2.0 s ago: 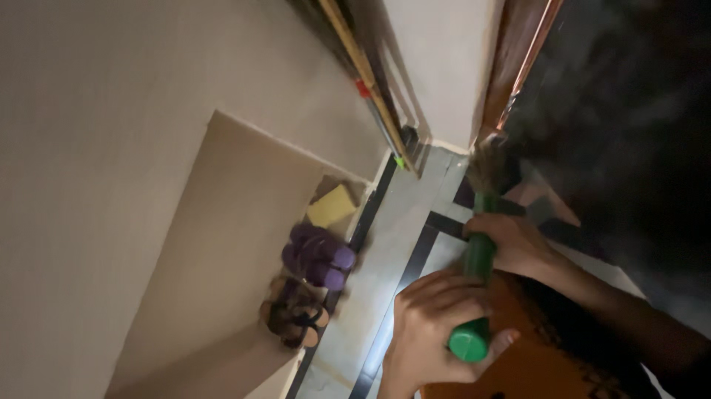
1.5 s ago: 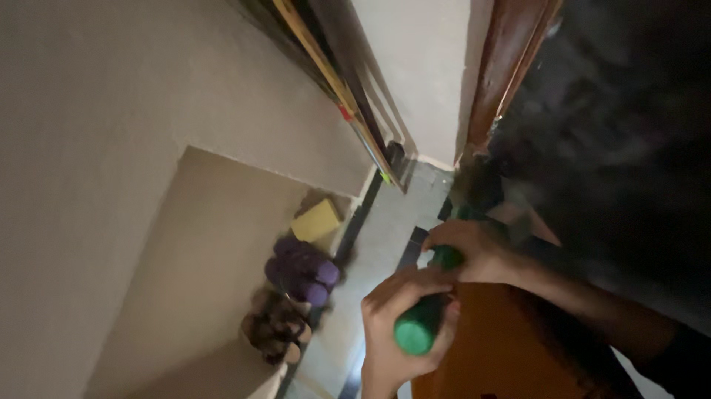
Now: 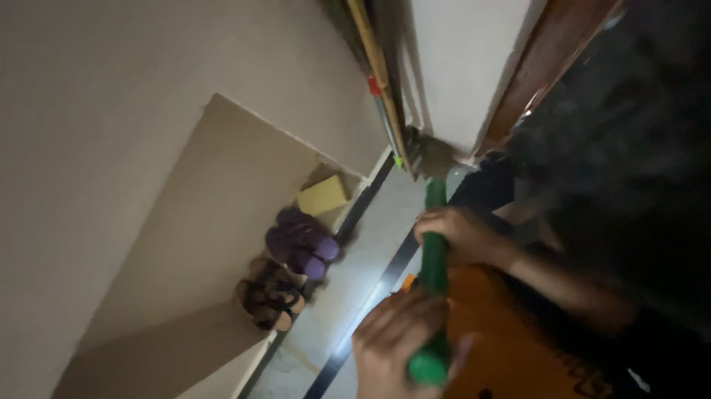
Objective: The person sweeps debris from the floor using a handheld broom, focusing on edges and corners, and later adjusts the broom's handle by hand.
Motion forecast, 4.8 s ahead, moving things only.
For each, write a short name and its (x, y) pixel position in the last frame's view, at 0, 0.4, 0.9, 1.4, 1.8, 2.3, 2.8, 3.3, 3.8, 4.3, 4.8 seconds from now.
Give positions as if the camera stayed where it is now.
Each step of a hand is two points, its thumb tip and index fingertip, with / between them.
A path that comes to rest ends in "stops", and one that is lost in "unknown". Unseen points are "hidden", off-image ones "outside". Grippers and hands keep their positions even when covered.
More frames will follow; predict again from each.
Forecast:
green-handled grass broom: (434, 249) (437, 282) (412, 303) (420, 329) (371, 335) (353, 342) (319, 391) (359, 338) outside outside outside
left hand: (464, 332)/(443, 322) (440, 378)/(422, 352) outside/(413, 395) outside (384, 398)/outside outside outside/(356, 387) (458, 355)/(443, 326) outside/(435, 381) outside outside
right hand: (425, 253)/(422, 241) (432, 290)/(436, 268) (403, 304)/(410, 294) (433, 351)/(423, 335) (382, 349)/(376, 334) (353, 368)/(359, 349) outside/(334, 394) (390, 346)/(356, 326) outside outside outside

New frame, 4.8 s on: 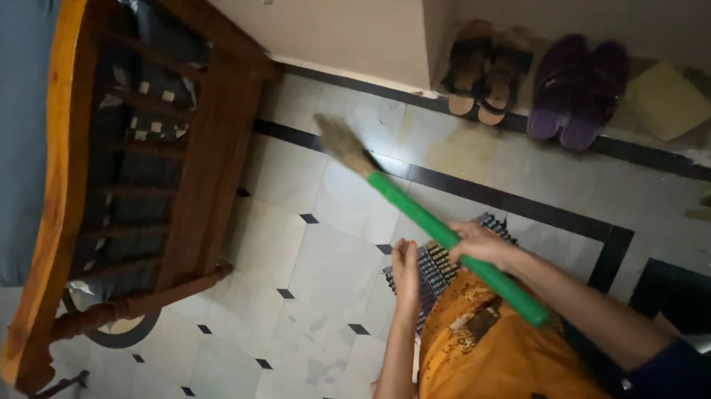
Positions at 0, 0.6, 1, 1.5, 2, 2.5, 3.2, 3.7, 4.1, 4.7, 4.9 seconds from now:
green-handled grass broom: (420, 215) (346, 276) (320, 219) (362, 223) (401, 217) (512, 227) (405, 259) (457, 274) (578, 286) (668, 307) (676, 299)
left hand: (412, 241)/(405, 236) (363, 267)/(368, 262) (361, 254)/(357, 245) (372, 230)/(389, 228) (439, 267)/(405, 238) (515, 281)/(526, 231) (474, 279)/(463, 273) (576, 344)/(559, 350) outside outside outside
right hand: (454, 262)/(439, 230) (430, 289)/(420, 279) (382, 243)/(381, 234) (428, 287)/(430, 280) (467, 256)/(463, 255) (641, 332)/(631, 316) (450, 300)/(438, 258) (424, 276)/(422, 269) (514, 280)/(518, 263) (584, 299)/(597, 290) (574, 309)/(593, 293)

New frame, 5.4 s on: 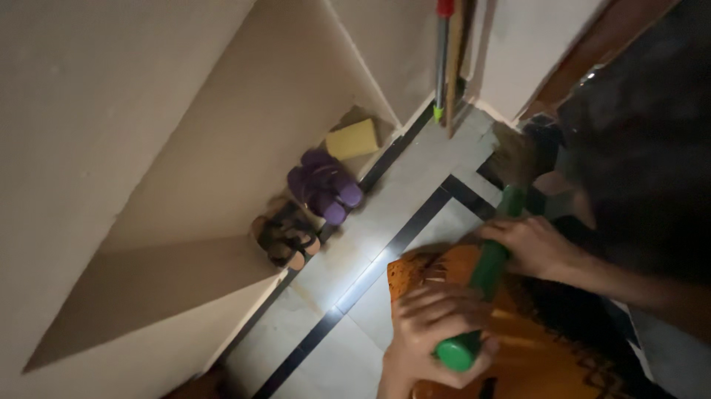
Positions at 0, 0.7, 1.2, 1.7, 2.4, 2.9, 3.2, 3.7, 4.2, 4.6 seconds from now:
green-handled grass broom: (494, 249) (490, 256) (498, 228) (516, 236) (563, 236) (580, 235) (548, 224) (541, 225) (547, 221) (553, 219)
left hand: (491, 336)/(482, 327) (522, 352)/(496, 345) (513, 317)/(491, 308) (534, 336)/(507, 321) (597, 336)/(582, 312) (609, 347)/(609, 322) (573, 313)/(569, 289) (556, 305)/(555, 282) stops
right hand: (504, 265)/(476, 233) (472, 256)/(471, 242) (480, 227)/(483, 211) (500, 245)/(502, 215) (567, 253)/(535, 213) (573, 253)/(547, 212) (540, 243)/(522, 205) (527, 237)/(517, 203) (529, 236)/(523, 204) (526, 233)/(533, 206)

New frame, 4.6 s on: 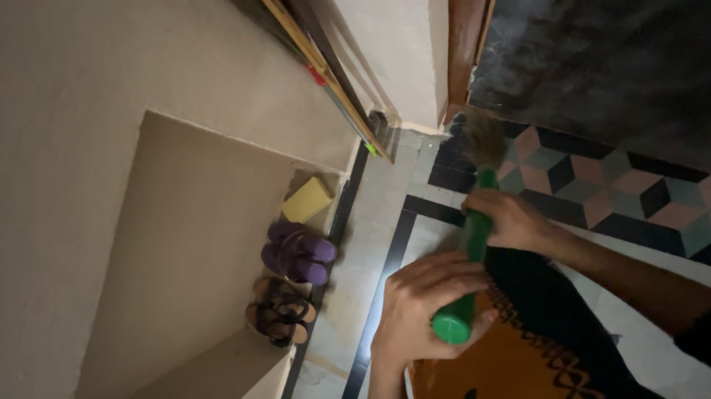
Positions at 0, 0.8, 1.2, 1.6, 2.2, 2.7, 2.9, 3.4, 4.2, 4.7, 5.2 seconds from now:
green-handled grass broom: (477, 225) (571, 189) (566, 192) (456, 211) (529, 194) (455, 226) (490, 256) (492, 256) outside (643, 350) outside
left hand: (490, 315)/(482, 290) (565, 280)/(554, 260) (561, 276)/(553, 258) (505, 313)/(488, 315) (484, 259)/(486, 262) (456, 305)/(436, 302) (487, 352)/(474, 341) (464, 376)/(451, 356) outside outside outside
right hand: (472, 238)/(467, 211) (551, 186)/(566, 172) (548, 179)/(561, 170) (443, 215)/(444, 204) (490, 234)/(493, 222) (436, 232)/(437, 221) (467, 249)/(471, 241) (456, 254)/(474, 239) (657, 317)/(686, 297) (581, 342)/(586, 317) outside

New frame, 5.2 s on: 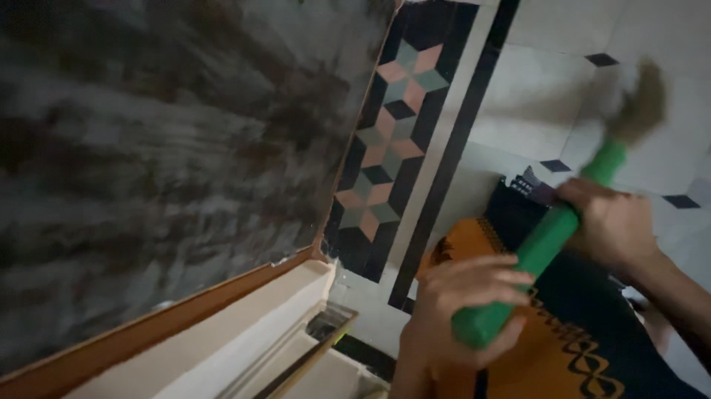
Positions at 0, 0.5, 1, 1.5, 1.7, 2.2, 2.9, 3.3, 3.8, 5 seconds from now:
green-handled grass broom: (569, 211) (498, 159) outside (673, 149) (628, 83) outside outside (697, 38) outside (655, 53)
left hand: (523, 317)/(523, 304) (485, 225)/(489, 207) (667, 203)/(670, 190) (642, 179)/(654, 168) (595, 139)/(602, 130) (680, 197)/(684, 181) (651, 215)/(642, 183) (651, 204)/(648, 147) (709, 230)/outside (658, 187)/(620, 162)
right hand: (563, 237)/(556, 202) (481, 183)/(478, 161) (654, 162)/(679, 149) (611, 186)/(618, 166) (560, 133)/(566, 114) (675, 123)/outside (634, 146)/(646, 149) (617, 111)/(628, 103) outside (601, 119)/(645, 92)

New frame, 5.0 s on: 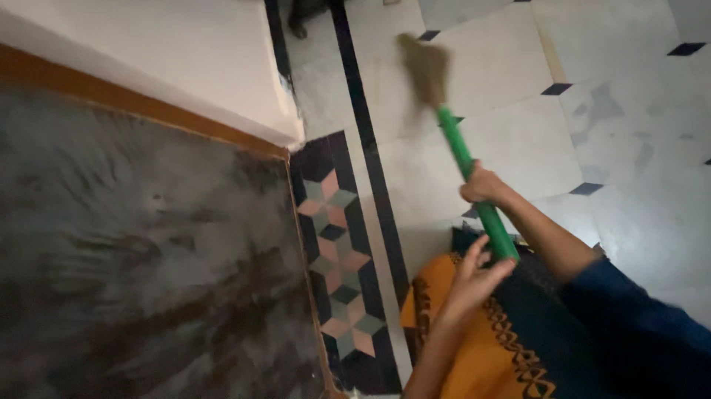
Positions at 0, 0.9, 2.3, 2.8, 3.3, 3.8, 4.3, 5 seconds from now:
green-handled grass broom: (457, 144) (400, 208) (405, 180) (463, 216) (380, 122) (451, 174) (373, 117) (344, 147)
left hand: (511, 260)/(485, 236) (462, 254)/(437, 231) (458, 271)/(453, 258) (472, 265)/(468, 251) (473, 231)/(445, 205) (454, 248)/(449, 229) (450, 236)/(441, 216) (433, 236)/(421, 231)
right hand: (465, 188)/(481, 153) (436, 244)/(421, 200) (430, 200)/(423, 175) (494, 234)/(481, 209) (391, 136)/(392, 126) (479, 193)/(464, 166) (403, 146)/(397, 106) (382, 191)/(376, 154)

